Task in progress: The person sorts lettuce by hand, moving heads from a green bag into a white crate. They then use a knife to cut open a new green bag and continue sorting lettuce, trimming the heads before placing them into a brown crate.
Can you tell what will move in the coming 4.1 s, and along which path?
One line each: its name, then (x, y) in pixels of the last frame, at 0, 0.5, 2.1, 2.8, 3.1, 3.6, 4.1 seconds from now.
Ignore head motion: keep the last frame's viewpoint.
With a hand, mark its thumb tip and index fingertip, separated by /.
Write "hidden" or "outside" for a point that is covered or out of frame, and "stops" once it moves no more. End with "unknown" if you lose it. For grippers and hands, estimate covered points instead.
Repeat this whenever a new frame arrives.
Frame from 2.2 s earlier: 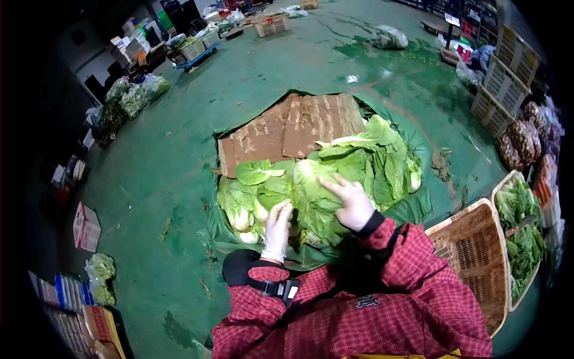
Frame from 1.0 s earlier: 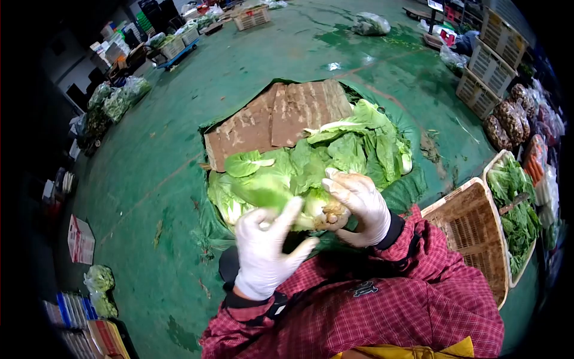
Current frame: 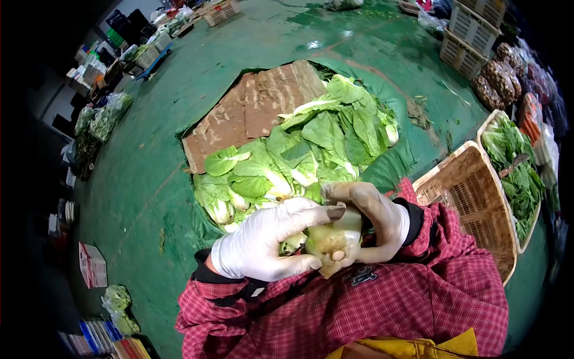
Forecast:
pale green lettuce head: (334, 238) (334, 219) (419, 212) (414, 198) hidden hidden hidden
torn outer lettuce leaves: (291, 241) (297, 201) (244, 203) (233, 114) (233, 114) hidden hidden
brown paper sheet: (249, 109) (249, 109) (249, 109) (261, 108) (260, 113) (250, 92) (242, 98)
left hand: (316, 269)/(331, 216) (321, 229)/(316, 215) (224, 162)/(227, 169) (199, 151)/(180, 152) (197, 153)/(193, 155) (213, 115)/(216, 114) (225, 106)/(229, 102)
right hand: (345, 251)/(345, 195) (355, 229)/(342, 176) (418, 205)/(419, 196) (317, 94)/(313, 59) (299, 88)/(299, 71) (250, 83)/(239, 85) (256, 107)/(254, 101)

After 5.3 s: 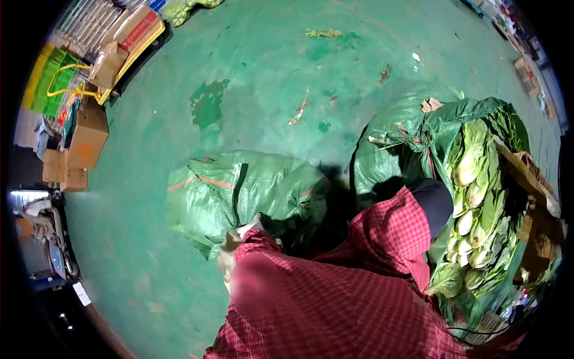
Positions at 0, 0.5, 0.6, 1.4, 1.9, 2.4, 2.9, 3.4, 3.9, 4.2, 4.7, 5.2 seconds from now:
brown paper sheet: (536, 211) (537, 208) (535, 206) (527, 176) (282, 147) (327, 150) stops
green woven sack of scraps: (247, 197) (241, 197) (241, 198) (240, 159) (233, 169) (270, 133) stops
pale green lettuce head: (475, 210) (475, 210) (475, 210) (475, 210) (475, 210) (475, 210) (481, 204) (505, 212) (499, 198) (494, 217) (467, 247) (449, 268)
left hand: (251, 208)/(237, 220) (237, 226)/(231, 235) (240, 222)/(233, 230) (205, 164)/(198, 165) (177, 151)/(179, 151) (295, 176)/(293, 165) (481, 172)/(487, 158) (503, 257)/(503, 245) (514, 261)/(515, 252) (518, 236)/(520, 256) (514, 250)/(493, 281) (473, 292)/(499, 256)
right hand: (404, 264)/(405, 256) (401, 265)/(402, 258) (395, 260)/(396, 253) (416, 229)/(416, 218) (349, 261)/(326, 223) (529, 289)/(538, 271) (480, 245)/(507, 227) (519, 268)/(525, 252) (512, 294)/(529, 280) (508, 297)/(520, 292) (500, 287)/(527, 267) (496, 293)/(515, 267)

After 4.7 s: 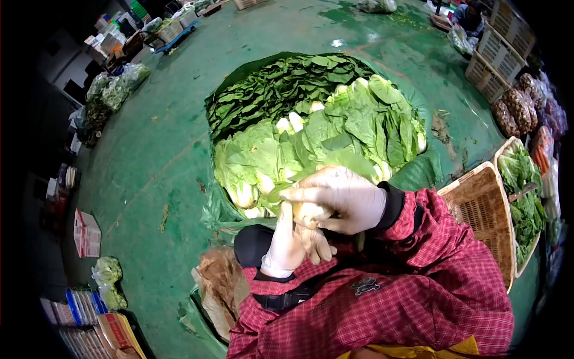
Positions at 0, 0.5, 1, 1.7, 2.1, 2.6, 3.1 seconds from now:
pale green lettuce head: (312, 206) (296, 239) (296, 241) (262, 243) (301, 257) (266, 288) (308, 272)
pale green lettuce head: (289, 163) (289, 163) (262, 169) (278, 127) (297, 192) (305, 208) (292, 206)
left hand: (273, 204)/(327, 212) (326, 245)/(299, 201) (318, 251)/(297, 215) (296, 248)/(281, 211) (317, 260)/(314, 217) (312, 270)/(302, 239) (314, 277)/(308, 237)
right hand: (320, 221)/(287, 191) (313, 241)/(288, 208) (265, 196)/(260, 195) (298, 133)/(276, 97) (306, 212)/(259, 169) (243, 152)/(217, 155) (297, 231)/(274, 185)

